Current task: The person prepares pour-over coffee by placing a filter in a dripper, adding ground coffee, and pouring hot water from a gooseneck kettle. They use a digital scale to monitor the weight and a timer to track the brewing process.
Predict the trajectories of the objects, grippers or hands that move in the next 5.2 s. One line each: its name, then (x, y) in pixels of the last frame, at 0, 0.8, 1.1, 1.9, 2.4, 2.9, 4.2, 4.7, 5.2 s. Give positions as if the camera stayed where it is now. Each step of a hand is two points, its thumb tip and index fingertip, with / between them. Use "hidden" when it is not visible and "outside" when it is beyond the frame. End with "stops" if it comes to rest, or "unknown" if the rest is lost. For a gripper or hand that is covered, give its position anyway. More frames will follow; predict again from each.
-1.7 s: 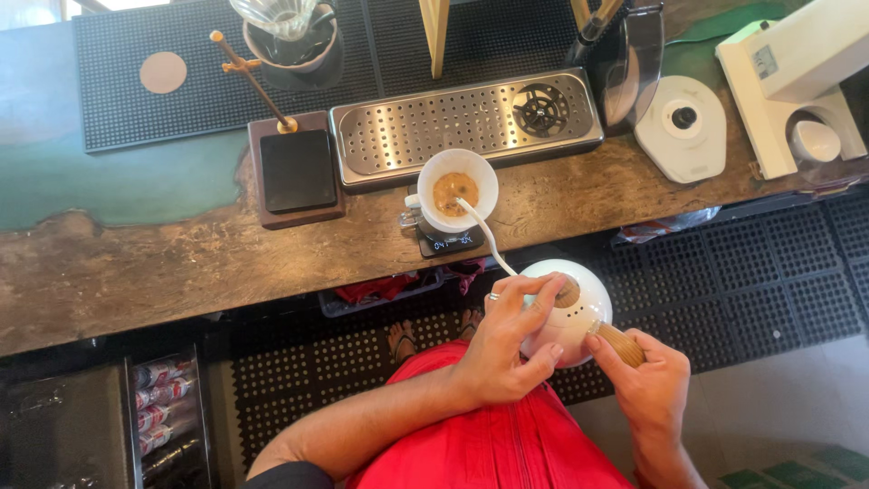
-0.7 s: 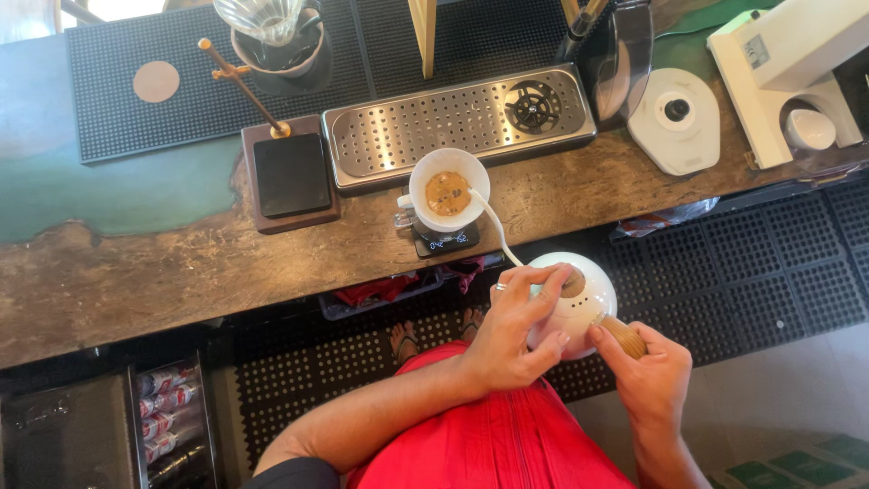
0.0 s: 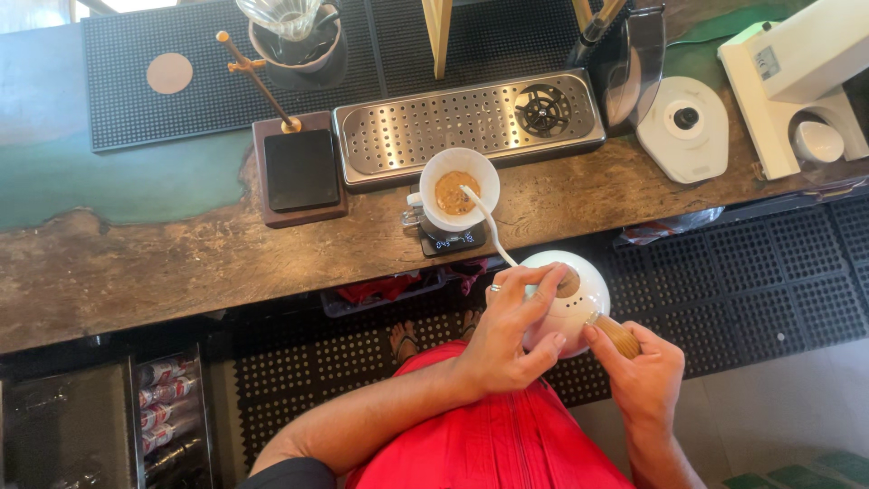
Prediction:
white gooseneck kettle with wooden handle: (561, 302) (563, 307) (557, 299) (575, 313) (554, 312) (559, 294) (553, 308) (558, 291) (576, 295)
left hand: (556, 342)/(561, 269) (558, 347)/(561, 275) (555, 339)/(555, 266) (567, 354)/(574, 282) (548, 355)/(549, 283) (558, 331)/(558, 259) (551, 353)/(551, 278) (557, 330)/(556, 257) (575, 334)/(580, 262)

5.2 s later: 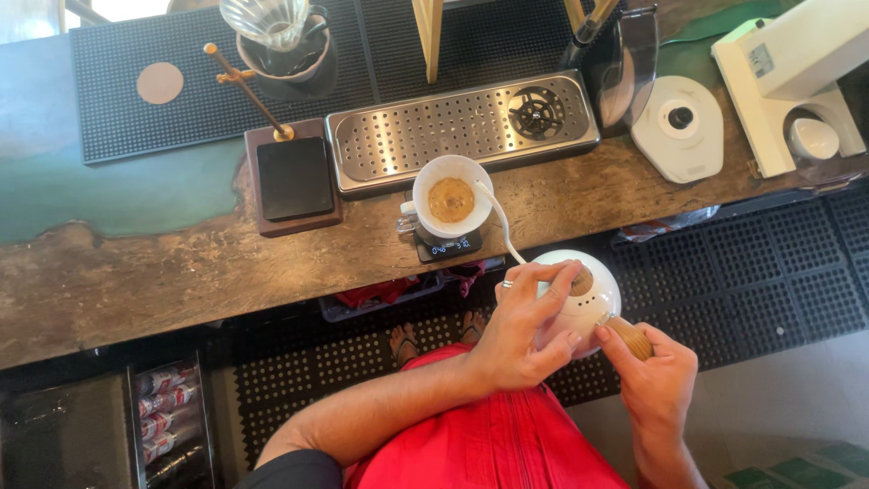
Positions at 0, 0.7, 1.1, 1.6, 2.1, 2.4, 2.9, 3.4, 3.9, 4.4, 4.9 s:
white gooseneck kettle with wooden handle: (572, 302) (560, 321) (550, 311) (560, 303) (558, 312) stops
left hand: (570, 342)/(574, 269) (559, 367)/(561, 290) (550, 356)/(548, 282) (561, 343)/(561, 271) (557, 352)/(557, 280) stops
right hand: (603, 329)/(611, 341) (594, 349)/(602, 361) (585, 337)/(593, 346) (593, 329)/(601, 342) (591, 337)/(600, 347) (588, 336)/(593, 343) stops

